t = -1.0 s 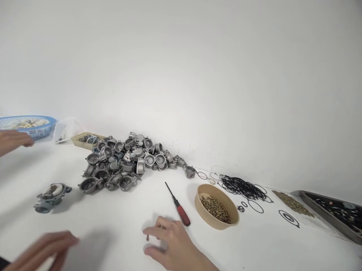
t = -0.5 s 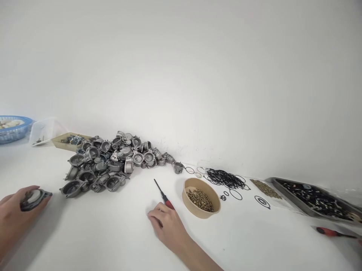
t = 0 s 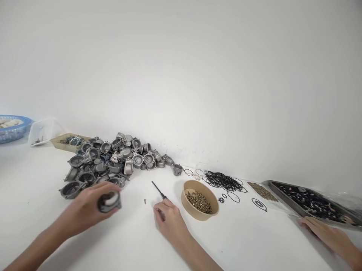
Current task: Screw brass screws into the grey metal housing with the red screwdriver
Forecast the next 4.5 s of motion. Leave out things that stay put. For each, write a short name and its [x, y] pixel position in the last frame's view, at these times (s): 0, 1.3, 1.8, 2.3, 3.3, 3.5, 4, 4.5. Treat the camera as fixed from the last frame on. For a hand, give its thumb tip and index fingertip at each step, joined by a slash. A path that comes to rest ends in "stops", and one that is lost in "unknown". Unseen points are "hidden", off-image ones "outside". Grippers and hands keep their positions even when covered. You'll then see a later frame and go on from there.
grey metal housing with white float: [110, 202] [139, 190] [138, 191] [138, 190] [145, 196] stops
left hand: [114, 204]/[118, 192] [142, 204]/[146, 176] [143, 203]/[145, 177] [140, 185]/[142, 181] [142, 192]/[142, 190] [142, 195]/[142, 190] [142, 195]/[142, 190] [141, 208]/[145, 189]

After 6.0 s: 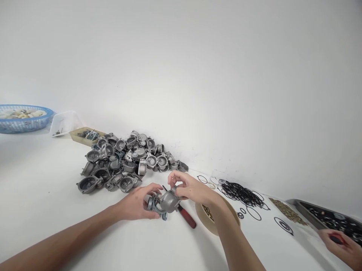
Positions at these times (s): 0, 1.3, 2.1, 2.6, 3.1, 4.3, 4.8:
grey metal bowl-shaped cover: [170, 200] [162, 202] [160, 206] [158, 205] stops
red-handled screwdriver: [183, 212] [183, 212] [208, 204] [248, 206] [249, 207] [221, 212] [214, 212]
left hand: [157, 219]/[162, 191] [158, 220]/[160, 186] [158, 220]/[162, 190] [157, 219]/[162, 191] [153, 210]/[161, 190] [157, 215]/[159, 188] [159, 215]/[160, 188]
right hand: [178, 194]/[171, 186] [168, 174]/[168, 180] [205, 203]/[205, 204] [247, 201]/[249, 203] [247, 201]/[248, 203] [226, 207]/[225, 207] [219, 206]/[218, 207]

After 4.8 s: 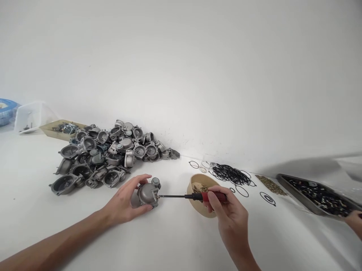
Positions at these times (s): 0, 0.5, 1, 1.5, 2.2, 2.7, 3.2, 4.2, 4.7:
red-handled screwdriver: [205, 197] [204, 197] [203, 195] [201, 196] [190, 164] [173, 165] [170, 165] [167, 170] [167, 169]
right hand: [210, 191]/[209, 190] [210, 191]/[208, 190] [208, 190]/[208, 190] [206, 189]/[205, 189] [192, 163]/[193, 145] [177, 163]/[180, 147] [174, 163]/[176, 148] [168, 170]/[167, 154] [172, 169]/[166, 150]

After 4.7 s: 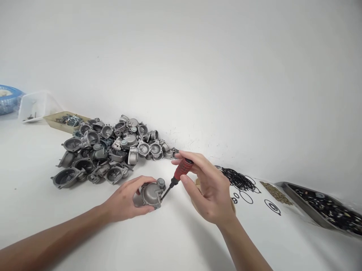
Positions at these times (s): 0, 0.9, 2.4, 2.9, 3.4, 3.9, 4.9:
red-handled screwdriver: [179, 173] [178, 177] [178, 175] [177, 172] [176, 172] [176, 173] [180, 186]
left hand: [149, 206]/[156, 183] [150, 206]/[156, 183] [149, 206]/[155, 183] [150, 207]/[156, 183] [150, 205]/[156, 183] [150, 207]/[156, 184] [145, 185]/[146, 182]
right hand: [182, 173]/[179, 152] [175, 178]/[175, 157] [177, 175]/[179, 158] [176, 175]/[178, 153] [178, 178]/[178, 156] [178, 175]/[181, 154] [184, 187]/[190, 169]

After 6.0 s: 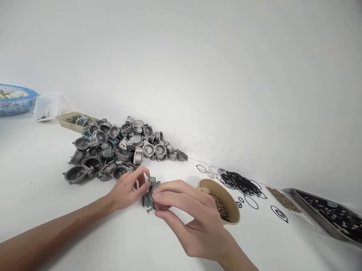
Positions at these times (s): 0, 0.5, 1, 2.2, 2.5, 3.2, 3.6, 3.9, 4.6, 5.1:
red-handled screwdriver: [162, 202] [190, 197] [181, 194] [185, 196] [185, 197] [186, 199] [185, 199] [184, 198] [181, 196] [176, 196]
brass screw: [149, 211] [157, 199] [156, 200] [158, 201] [158, 202] [158, 204] [158, 204] [158, 202] [156, 202] [155, 201]
left hand: [150, 182]/[148, 180] [151, 202]/[159, 183] [152, 205]/[159, 190] stops
right hand: [162, 206]/[152, 202] [198, 202]/[203, 191] [186, 198]/[183, 188] [186, 195]/[184, 190] [186, 196]/[182, 193] [186, 196]/[182, 193] [186, 198]/[181, 193] [185, 197]/[180, 191] [186, 198]/[182, 190] [181, 196]/[173, 190]

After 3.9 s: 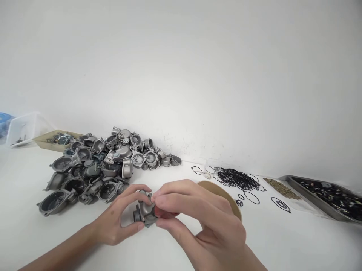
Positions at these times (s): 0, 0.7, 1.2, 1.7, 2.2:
red-handled screwdriver: [161, 212] [158, 210] [152, 211] [155, 201] [158, 191]
brass screw: [145, 218] [139, 219] [134, 220] [128, 222] [129, 219]
right hand: [166, 210]/[152, 206] [168, 210]/[153, 204] [162, 209]/[142, 206] [164, 203]/[151, 188] [165, 192]/[159, 173]

